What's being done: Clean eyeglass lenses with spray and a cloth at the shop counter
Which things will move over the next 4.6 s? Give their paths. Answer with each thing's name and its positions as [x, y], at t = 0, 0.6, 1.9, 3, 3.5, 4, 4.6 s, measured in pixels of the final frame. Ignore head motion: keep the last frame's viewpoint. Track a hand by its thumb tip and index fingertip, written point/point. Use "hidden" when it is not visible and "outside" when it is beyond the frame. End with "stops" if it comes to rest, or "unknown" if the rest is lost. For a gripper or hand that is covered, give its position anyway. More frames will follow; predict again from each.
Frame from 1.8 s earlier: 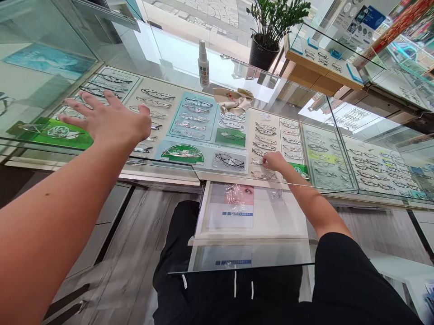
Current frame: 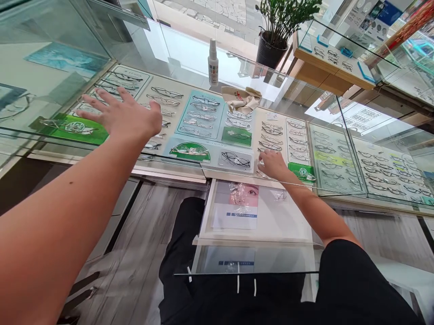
black-framed eyeglasses: [236, 160] [239, 191] [281, 161] stops
thin dark-framed eyeglasses: hidden [228, 160] [228, 162] [244, 216] [285, 136] stops
right hand: [259, 164]/[260, 161] [245, 190]/[245, 193] [232, 166]/[231, 162] [256, 211]/[253, 215] [294, 134]/[294, 136] [284, 138]/[283, 133] [231, 156]/[230, 152]

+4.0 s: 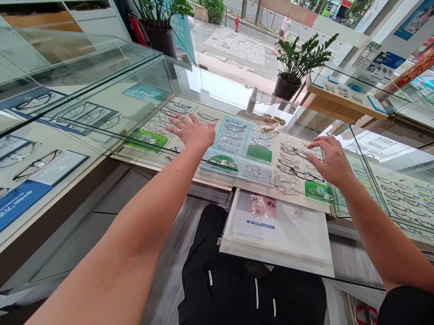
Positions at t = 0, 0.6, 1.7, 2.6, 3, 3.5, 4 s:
thin metal-framed eyeglasses: [262, 142] [262, 142] [259, 137] [311, 193] [314, 139] [308, 141] [302, 144]
left hand: [211, 122]/[188, 113] [210, 120]/[186, 112] [214, 119]/[187, 110] [253, 254]/[243, 258] [247, 288]/[240, 276] [236, 271]/[244, 259] [239, 274]/[245, 269]
right hand: [306, 153]/[304, 149] [255, 167]/[254, 164] [259, 141]/[257, 141] [315, 199]/[319, 199] [316, 144]/[319, 145] [313, 144]/[315, 145] [307, 147]/[307, 147]

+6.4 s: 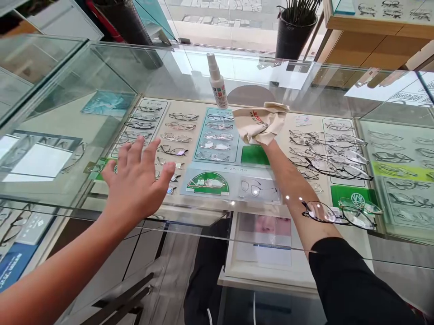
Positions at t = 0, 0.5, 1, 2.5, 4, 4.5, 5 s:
thin wire-framed eyeglasses: hidden [259, 142] [262, 251] [326, 125] stops
glass display case door: [295, 280] [295, 280] [295, 280] [295, 280] [305, 219] [303, 217] [303, 223]
left hand: [172, 157]/[157, 141] [172, 157]/[160, 138] [178, 154]/[163, 134] [177, 156]/[157, 139] [174, 160]/[159, 142] [177, 161]/[162, 144] [238, 202]/[243, 185]

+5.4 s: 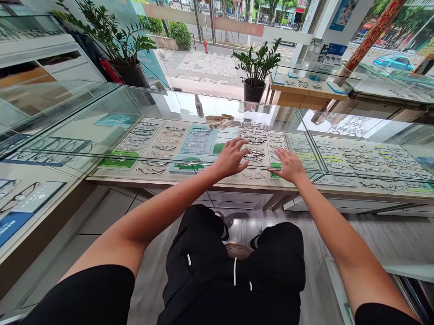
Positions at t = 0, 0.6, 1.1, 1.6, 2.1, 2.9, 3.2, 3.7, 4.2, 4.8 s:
black-framed eyeglasses: [254, 155] [254, 155] [235, 138] [241, 141] [239, 143] [240, 142] [241, 141] [242, 141] [226, 137] [239, 143]
left hand: [247, 162]/[250, 156] [249, 151]/[249, 153] [234, 139]/[231, 142] [238, 145]/[234, 145] [235, 144]/[232, 146] [232, 143]/[228, 144] [232, 144]/[230, 144] [234, 143]/[231, 145] [223, 136]/[221, 138] [233, 143]/[230, 144]
right hand: [268, 168]/[274, 151] [268, 168]/[273, 151] [261, 170]/[267, 155] [234, 143]/[242, 148] [240, 145]/[244, 150] [271, 137]/[264, 143] [241, 142]/[244, 144] [240, 145]/[244, 148] [241, 150]/[243, 151] [229, 154]/[229, 151]

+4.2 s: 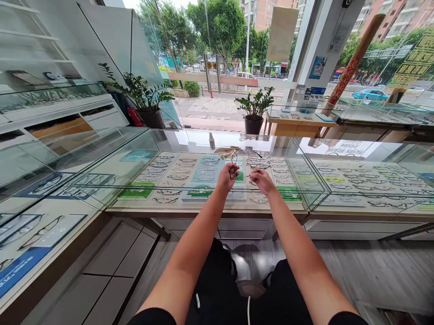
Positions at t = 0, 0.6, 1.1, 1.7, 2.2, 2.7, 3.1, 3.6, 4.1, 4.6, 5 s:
white spray bottle: [212, 141] [212, 141] [212, 141] [212, 141] [209, 142] [209, 148] [214, 185] [224, 231] [217, 236] [226, 236] [226, 233]
black-framed eyeglasses: [235, 164] [247, 168] [247, 173] [246, 177] [244, 178] [245, 179] [245, 192] [241, 216] [236, 217] [244, 218] [259, 218]
left hand: [233, 164]/[231, 166] [243, 169]/[240, 170] [246, 171]/[244, 173] [223, 156]/[221, 156] [216, 141]/[207, 135] [215, 147]/[212, 148] [227, 182]/[221, 188] [242, 238]/[236, 227] [237, 236]/[230, 235] [247, 237]/[234, 238] [230, 228]/[233, 232]
right hand: [250, 174]/[252, 176] [240, 179]/[240, 176] [239, 176]/[241, 179] [243, 174]/[239, 175] [243, 172]/[237, 176] [244, 171]/[238, 175] [243, 184]/[235, 184] [238, 220]/[226, 217] [231, 225]/[225, 225] [242, 224]/[236, 221] [258, 220]/[253, 219]

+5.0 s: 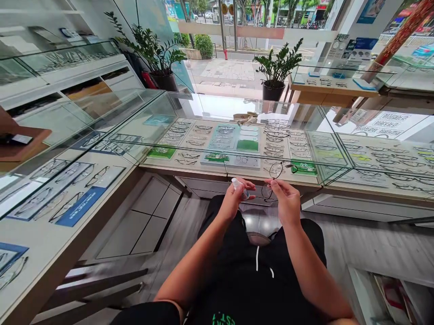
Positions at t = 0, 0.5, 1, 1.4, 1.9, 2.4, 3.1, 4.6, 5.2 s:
white spray bottle: [241, 188] [240, 194] [246, 186] [250, 185] [246, 183] [205, 132] [195, 124] stops
beige cleaning cloth: [245, 118] [245, 118] [245, 118] [245, 118] [245, 118] [245, 118] [245, 118] [248, 107] [254, 103]
black-framed eyeglasses: [272, 180] [272, 189] [268, 192] [263, 195] [270, 188] [294, 173] [291, 99] [282, 95] [266, 98]
left hand: [244, 184]/[246, 189] [229, 178]/[243, 197] [249, 180]/[250, 189] [256, 181]/[254, 188] [249, 180]/[250, 186] [212, 134]/[207, 131] [203, 133]/[195, 128] [248, 100]/[246, 104] [249, 93]/[250, 96]
right hand: [271, 181]/[266, 181] [275, 189]/[269, 190] [267, 194]/[262, 194] [263, 196]/[257, 196] [271, 187]/[266, 187] [293, 176]/[288, 175] [290, 101]/[286, 108] [278, 99]/[274, 103] [264, 104]/[261, 108]

